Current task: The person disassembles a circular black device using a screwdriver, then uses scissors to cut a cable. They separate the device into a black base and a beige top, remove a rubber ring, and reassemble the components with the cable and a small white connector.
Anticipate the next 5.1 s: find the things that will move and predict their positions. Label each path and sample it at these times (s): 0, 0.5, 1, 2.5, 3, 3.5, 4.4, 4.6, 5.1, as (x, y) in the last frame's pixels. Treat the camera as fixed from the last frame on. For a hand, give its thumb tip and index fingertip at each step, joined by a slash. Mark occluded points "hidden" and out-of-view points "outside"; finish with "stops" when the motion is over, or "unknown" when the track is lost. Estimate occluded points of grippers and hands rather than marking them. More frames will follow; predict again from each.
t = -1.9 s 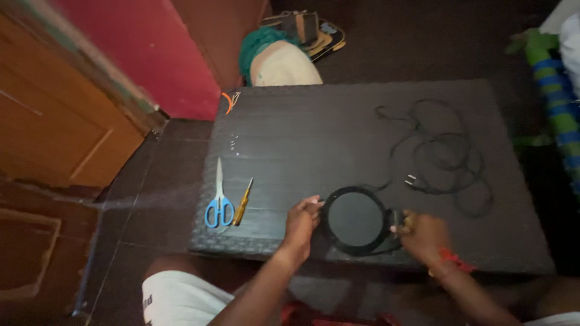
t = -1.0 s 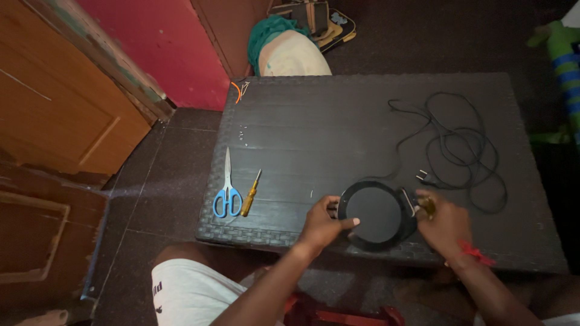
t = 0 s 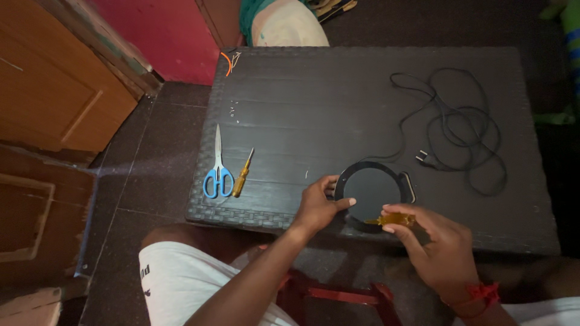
long yellow screwdriver: (388, 220) (373, 228) (376, 225) hidden (371, 214) stops
left hand: (355, 202)/(344, 179) (355, 203)/(341, 177) (364, 196)/(345, 167) (359, 193)/(342, 166) stops
right hand: (386, 227)/(389, 206) (374, 239)/(372, 211) (375, 234)/(377, 210) (361, 229)/(359, 209) (384, 217)/(371, 201) (373, 222)/(369, 206) (388, 215)/(371, 201) (375, 216)/(371, 198) (380, 219)/(370, 206)

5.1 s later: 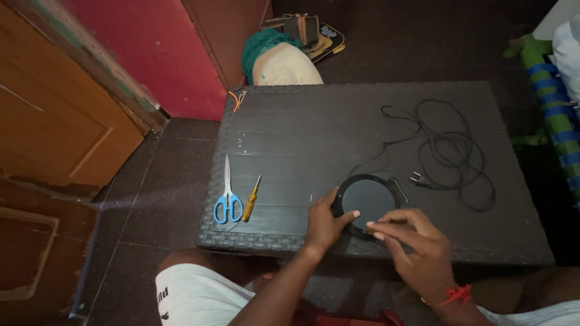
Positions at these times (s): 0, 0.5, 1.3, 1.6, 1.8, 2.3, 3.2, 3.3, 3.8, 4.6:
long yellow screwdriver: (372, 229) (376, 226) (373, 228) (375, 228) (375, 228) (381, 227) (396, 201) (394, 185) (285, 168) (259, 170)
left hand: (359, 214)/(340, 188) (360, 214)/(342, 189) (360, 214)/(343, 189) (360, 213)/(341, 187) (360, 214)/(344, 191) (361, 213)/(340, 189) (328, 197)/(331, 193) (332, 206)/(342, 203) (298, 182)/(302, 187) (277, 184)/(271, 190)
right hand: (381, 234)/(370, 221) (387, 227)/(377, 212) (380, 232)/(376, 219) (388, 235)/(378, 219) (383, 231)/(378, 215) (396, 226)/(382, 213) (426, 203)/(430, 193) (428, 201)/(432, 194) (306, 230)/(310, 199) (288, 154)/(296, 133)

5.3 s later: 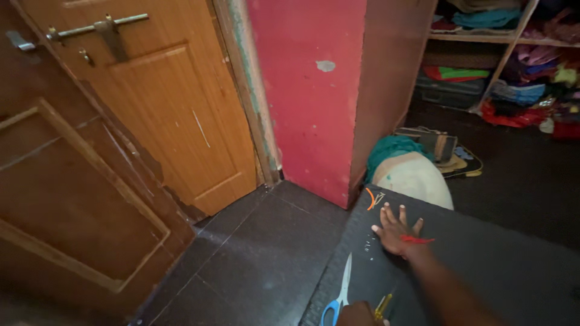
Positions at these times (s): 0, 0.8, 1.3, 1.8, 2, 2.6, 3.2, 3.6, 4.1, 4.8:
long yellow screwdriver: (383, 306) (424, 323) outside stops
short amber tester screwdriver: (371, 319) (371, 319) (371, 319) (371, 319) (371, 319) (391, 324) outside outside outside outside
blue-handled scissors: (342, 297) (342, 297) (342, 295) (349, 290) (345, 289) (355, 305) stops
left hand: (385, 323)/(366, 314) outside/(405, 316) (347, 289)/(330, 277) (345, 293)/(335, 279) (341, 285)/(334, 276) (392, 320)/(370, 297) outside outside outside outside
right hand: (374, 227)/(384, 208) outside/(432, 303) outside/(441, 307) outside outside outside outside outside outside outside

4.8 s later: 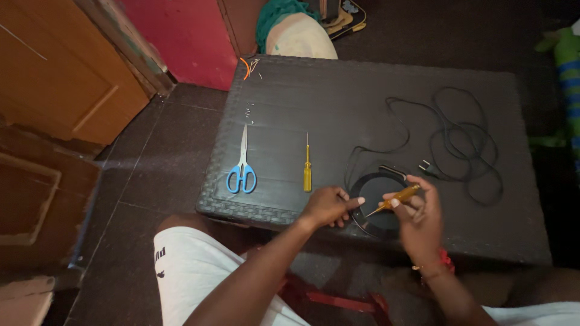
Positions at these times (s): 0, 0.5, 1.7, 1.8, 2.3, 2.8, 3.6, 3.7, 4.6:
short amber tester screwdriver: (393, 200) (388, 206) (371, 214) (372, 215) (377, 209) (375, 210) (372, 211) (371, 210) (374, 214)
left hand: (362, 201)/(347, 207) (362, 195)/(352, 190) (366, 208)/(357, 195) stops
right hand: (394, 200)/(408, 176) (385, 206)/(397, 184) (373, 212)/(374, 195) (371, 214)/(374, 195) (374, 211)/(377, 193) (378, 221)/(362, 199) (375, 216)/(370, 196) (378, 212)/(372, 194) (375, 216)/(378, 201)

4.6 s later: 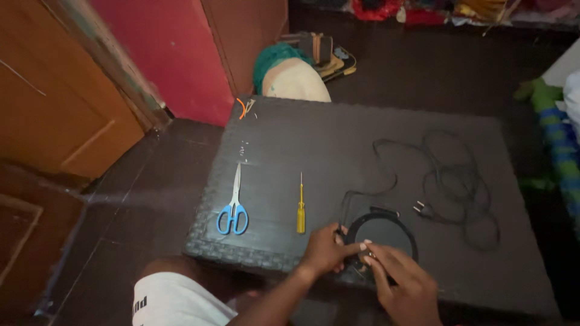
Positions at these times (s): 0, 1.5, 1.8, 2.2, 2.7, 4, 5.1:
round black device: (381, 244) (378, 245) (377, 246) (376, 245) (378, 243) (372, 235) (368, 233)
short amber tester screwdriver: (366, 257) (362, 258) (360, 260) (359, 260) (362, 257) (357, 254) (378, 258)
left hand: (362, 245)/(346, 235) (358, 247)/(342, 241) (358, 247)/(344, 242) (357, 248)/(343, 238) (344, 253)/(339, 246) (354, 263)/(352, 251) (361, 272)/(368, 248)
right hand: (368, 259)/(370, 243) (367, 260)/(359, 242) (364, 261)/(355, 247) (364, 260)/(353, 244) (367, 258)/(357, 243) (363, 256)/(359, 244) (387, 262)/(382, 247)

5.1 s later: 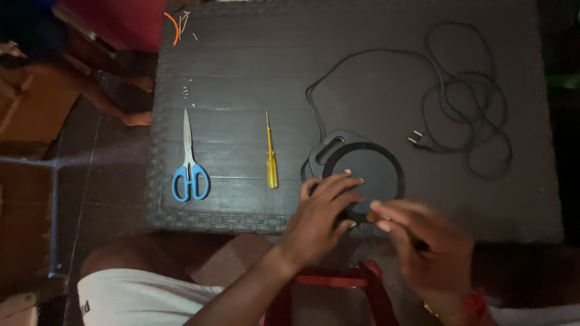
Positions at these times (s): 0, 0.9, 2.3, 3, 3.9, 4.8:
round black device: (362, 180) (362, 178) (363, 179) (365, 178) (365, 176) (382, 175)
short amber tester screwdriver: (372, 216) (379, 215) (375, 216) (379, 212) (425, 203) (261, 142)
left hand: (354, 227)/(362, 199) (358, 228)/(364, 208) (360, 228)/(366, 208) (356, 227)/(366, 205) (358, 222)/(367, 199) (259, 143)/(266, 144)
right hand: (384, 220)/(378, 202) (397, 216)/(385, 200) (391, 224)/(381, 204) (398, 217)/(385, 195) (442, 191)/(440, 170) (369, 205)/(374, 178)

